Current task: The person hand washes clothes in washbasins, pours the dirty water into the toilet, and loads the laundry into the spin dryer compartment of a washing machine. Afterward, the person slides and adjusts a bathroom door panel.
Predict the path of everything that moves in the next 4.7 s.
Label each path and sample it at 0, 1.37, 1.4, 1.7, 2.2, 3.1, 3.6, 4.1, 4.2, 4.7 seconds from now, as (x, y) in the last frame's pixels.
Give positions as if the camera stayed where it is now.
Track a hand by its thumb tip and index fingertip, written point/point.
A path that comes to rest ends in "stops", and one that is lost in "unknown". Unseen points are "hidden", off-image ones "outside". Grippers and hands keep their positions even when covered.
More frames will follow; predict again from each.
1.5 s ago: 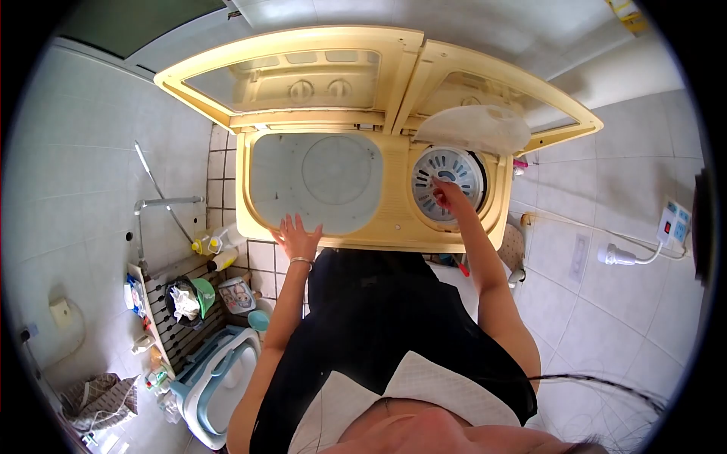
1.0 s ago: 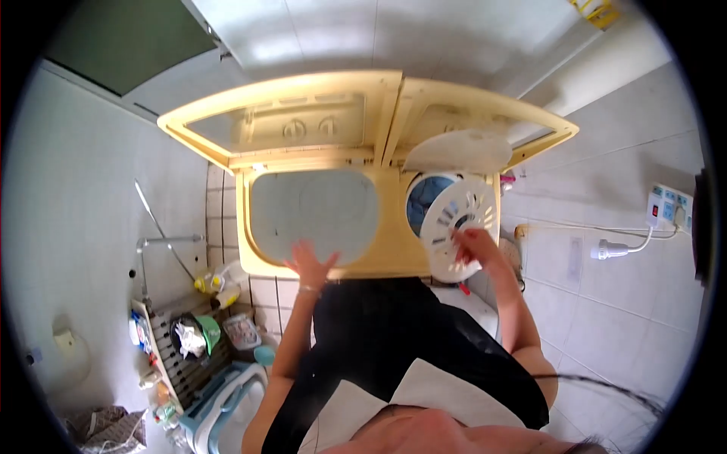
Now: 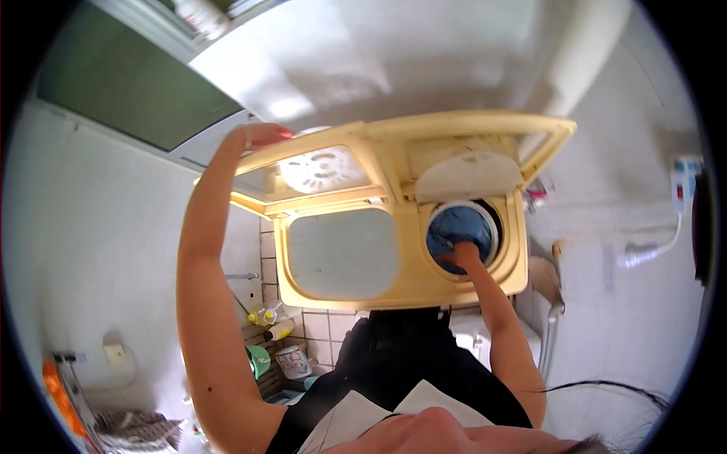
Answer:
metal door with frosted glass: (136, 102) (145, 132) (142, 138) (118, 189) (100, 270) (139, 214) (128, 238) (135, 235) (134, 238) (126, 238)
long-handled floor squeegee: (241, 304) (241, 304) (241, 304) (241, 304) (241, 304) (192, 272) (202, 273) (179, 282) (168, 269) (170, 279)
left hand: (292, 139)/(293, 143) (235, 115)/(231, 105) (232, 118)/(228, 109) (207, 169)/(204, 170) (181, 245)/(178, 243) (185, 232)/(179, 231) (196, 239)/(189, 236) (164, 244)/(162, 243) (160, 247)/(158, 247) (159, 260)/(156, 260)
right hand: (438, 260)/(454, 247) (433, 269)/(429, 289) (433, 268)/(428, 288) (443, 261)/(441, 282) (342, 270)/(353, 283) (178, 253)/(176, 241) (166, 275)/(161, 264) (172, 273)/(161, 257) (171, 271)/(162, 256) (173, 260)/(166, 245)

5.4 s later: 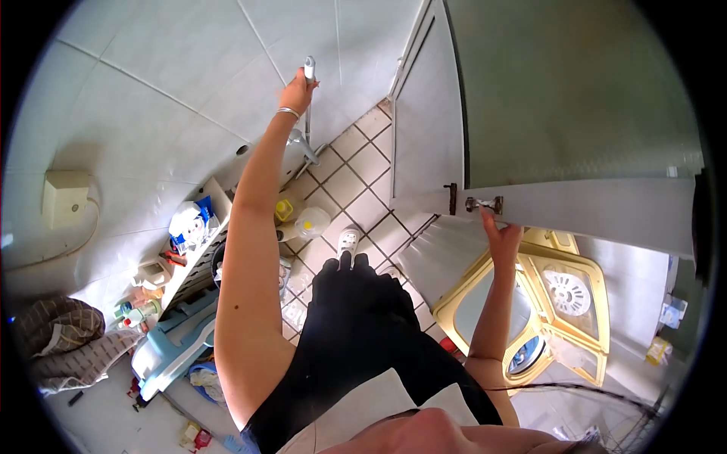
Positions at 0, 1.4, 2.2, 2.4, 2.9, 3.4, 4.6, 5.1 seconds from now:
metal door with frosted glass: (511, 113) (506, 136) (506, 131) (500, 133) (432, 132) (332, 83) (287, 66) (283, 67)
long-handled floor squeegee: (308, 123) (266, 92) (219, 116) (268, 169) (299, 183) (292, 195) (294, 181) (279, 165)
left hand: (315, 81)/(305, 75) (300, 3)/(290, 30) unknown
right hand: (483, 208)/(498, 199) (477, 208)/(486, 210) (458, 217)/(488, 198) (447, 216)/(482, 196) (380, 207)/(425, 189) (278, 165)/(312, 148) (243, 124)/(261, 111) (242, 123)/(258, 112)

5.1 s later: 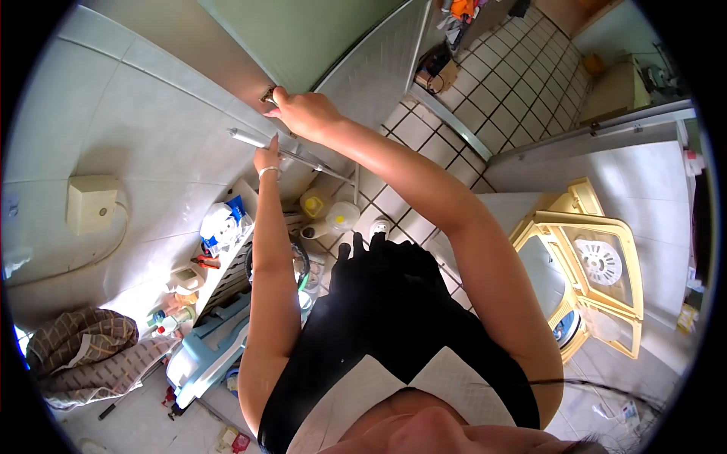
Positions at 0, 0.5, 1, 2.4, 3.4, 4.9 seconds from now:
metal door with frosted glass: (307, 57) (312, 59) (314, 64) (317, 43) stops
long-handled floor squeegee: (304, 161) (298, 178) (332, 180) (383, 125) (390, 110) (383, 104)
left hand: (275, 135)/(274, 148) (260, 161)/(265, 175) (315, 156)/(314, 163) (342, 105)/(352, 111) (348, 106)/(361, 110) (361, 109)/(360, 108)
right hand: (272, 114)/(286, 102) (269, 115)/(285, 102) (277, 114)/(288, 105) (411, 233)/(414, 233) (422, 245)/(426, 245) (431, 262)/(433, 265)

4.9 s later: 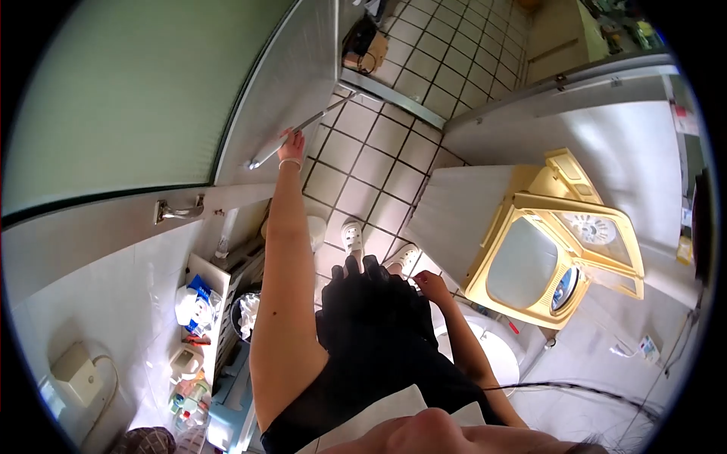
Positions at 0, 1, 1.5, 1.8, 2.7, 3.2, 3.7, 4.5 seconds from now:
metal door with frosted glass: (187, 113) (187, 113) (187, 113) (187, 113) (199, 130) (258, 106) (399, 77) (515, 91)
long-handled floor squeegee: (312, 119) (308, 133) (316, 129) (316, 132) (318, 145) (318, 145) hidden hidden
left hand: (290, 130)/(288, 128) (278, 149)/(277, 149) (281, 146)/(278, 148) (288, 150)/(285, 152) (291, 199)/(269, 198) (329, 206)/(302, 200) (364, 221)/(343, 202) (435, 201)/(414, 191)
right hand: (414, 278)/(417, 279) (409, 272)/(412, 271) (420, 281)/(424, 280) (423, 285)/(426, 284) (417, 270)/(420, 268) (378, 227)/(383, 204) (364, 179)/(364, 155) (425, 164)/(425, 158)

